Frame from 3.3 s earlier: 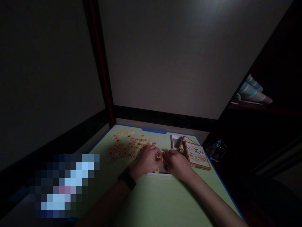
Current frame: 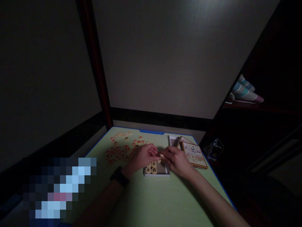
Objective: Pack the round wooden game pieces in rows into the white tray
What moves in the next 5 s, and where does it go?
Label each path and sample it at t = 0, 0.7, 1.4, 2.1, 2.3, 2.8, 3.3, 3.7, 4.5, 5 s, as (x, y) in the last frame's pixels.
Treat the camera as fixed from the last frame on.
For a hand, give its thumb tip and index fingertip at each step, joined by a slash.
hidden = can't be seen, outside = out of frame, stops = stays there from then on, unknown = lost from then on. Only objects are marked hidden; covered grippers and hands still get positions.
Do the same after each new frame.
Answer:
left hand: (160, 160)/(157, 153) (157, 159)/(159, 161) (158, 157)/(159, 162) (157, 161)/(159, 161) (157, 160)/(159, 161) (158, 158)/(159, 160) (149, 149)/(151, 152) (145, 145)/(147, 146) (129, 136)/(129, 135) (130, 135)/(130, 135)
right hand: (163, 157)/(160, 155) (165, 161)/(163, 162) (165, 161)/(162, 159) (167, 160)/(164, 160) (167, 160)/(163, 160) (166, 161)/(163, 161) (162, 161)/(160, 158) (162, 160)/(160, 157) (169, 153)/(163, 149) (171, 153)/(163, 149)

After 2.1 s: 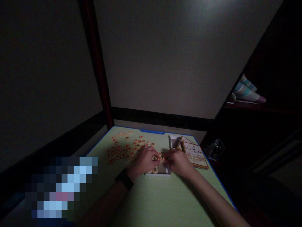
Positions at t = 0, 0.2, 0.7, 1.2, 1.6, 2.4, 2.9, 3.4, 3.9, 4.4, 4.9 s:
left hand: (158, 160)/(160, 161) (158, 160)/(160, 160) (158, 158)/(159, 159) (150, 148)/(152, 151) (146, 145)/(148, 146) (130, 135)/(130, 134) (130, 135)/(130, 134) (130, 134)/(130, 134) (126, 130)/(126, 129) (136, 148)/(141, 147) (133, 147)/(137, 146)
right hand: (168, 160)/(165, 160) (167, 160)/(164, 160) (167, 161)/(164, 160) (163, 161)/(160, 157) (163, 160)/(161, 156) (170, 153)/(164, 148) (171, 153)/(164, 149) (171, 154)/(164, 150) (171, 153)/(165, 151) (174, 147)/(169, 147) (173, 148)/(169, 148)

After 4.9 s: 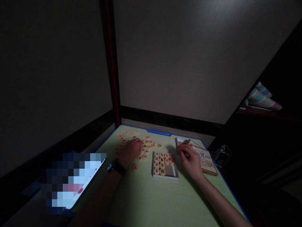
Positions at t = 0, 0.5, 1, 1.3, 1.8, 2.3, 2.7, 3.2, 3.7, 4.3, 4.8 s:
round wooden piece with red character: hidden hidden (141, 140) (141, 141) (141, 141) (138, 138) (140, 138) (142, 140) (149, 147) (151, 147) (152, 145)
round wooden game piece: hidden hidden hidden hidden hidden hidden hidden (150, 139) (154, 143) hidden hidden
left hand: (139, 147)/(144, 146) (139, 147)/(142, 146) (140, 141)/(144, 142) (140, 142)/(143, 141) (141, 143)/(144, 140) (137, 140)/(141, 137) (139, 140)/(142, 137) (142, 142)/(143, 141) (152, 149)/(151, 147) (151, 149)/(152, 146) (152, 148)/(153, 145)

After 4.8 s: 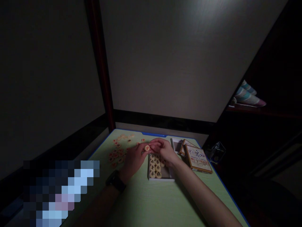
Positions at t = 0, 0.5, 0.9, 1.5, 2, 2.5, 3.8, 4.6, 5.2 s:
round wooden piece with red character: (147, 148) (148, 150) (148, 148) (150, 150) (150, 151) (150, 151) (166, 159) hidden hidden
round wooden game piece: hidden hidden (163, 155) (164, 169) (164, 171) (164, 170) hidden hidden hidden
left hand: (147, 151)/(148, 147) (149, 152)/(148, 148) (150, 152)/(149, 147) (150, 155)/(149, 151) (151, 155)/(150, 151) (151, 155)/(150, 152) (157, 162)/(160, 156) (150, 157)/(154, 154) (150, 156)/(154, 154)
right hand: (149, 148)/(151, 144) (150, 150)/(151, 144) (165, 158)/(165, 153) (171, 171)/(165, 174) (166, 173)/(162, 171) (168, 172)/(163, 168) (166, 163)/(165, 161) (166, 172)/(160, 166) (169, 171)/(162, 166)

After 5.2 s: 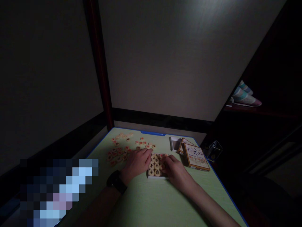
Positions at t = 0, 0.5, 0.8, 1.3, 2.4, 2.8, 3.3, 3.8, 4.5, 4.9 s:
round wooden piece with black character: hidden hidden hidden hidden hidden hidden (147, 146) (146, 143) (155, 137) (155, 137)
left hand: (149, 155)/(153, 152) (149, 155)/(153, 153) (149, 155)/(153, 152) (148, 155)/(151, 155) (138, 161)/(144, 161) (141, 160)/(146, 162) (122, 152)/(122, 150) (118, 157)/(121, 154) stops
right hand: (168, 169)/(161, 164) (167, 170)/(159, 163) (167, 170)/(160, 167) (171, 162)/(165, 162) (178, 165)/(175, 167) (178, 164)/(174, 166) (166, 151)/(161, 148) (149, 145)/(148, 146) (156, 143)/(152, 138) (156, 140)/(151, 139)

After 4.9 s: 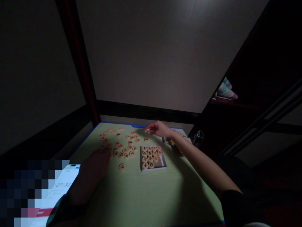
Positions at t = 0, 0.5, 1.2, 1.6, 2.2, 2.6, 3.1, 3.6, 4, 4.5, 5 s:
round wooden piece with black character: (147, 131) (140, 133) hidden hidden hidden hidden hidden hidden hidden hidden hidden
round wooden game piece: hidden hidden hidden hidden (129, 152) (129, 149) (158, 156) (159, 158) (159, 158) hidden hidden
round wooden piece with red character: (121, 166) (121, 166) (121, 166) (121, 166) (121, 166) (121, 166) (125, 166) (125, 165) (150, 145) (155, 149) (162, 151)
left hand: (109, 154)/(111, 148) (109, 153)/(110, 150) (95, 151)/(97, 150) (103, 157)/(103, 159) (105, 161)/(106, 162) (112, 157)/(110, 162) (124, 167)/(126, 169) (123, 167)/(126, 162) (150, 148)/(152, 145) (158, 153)/(156, 148) (151, 147)/(149, 142)
right hand: (148, 134)/(143, 132) (142, 136)/(141, 138) (141, 141)/(140, 143) (134, 153)/(133, 152) (134, 153)/(133, 154) (131, 150)/(132, 150) (161, 158)/(155, 154) (159, 163)/(158, 156) (162, 159)/(159, 157) (158, 157)/(156, 148) (164, 152)/(159, 150)

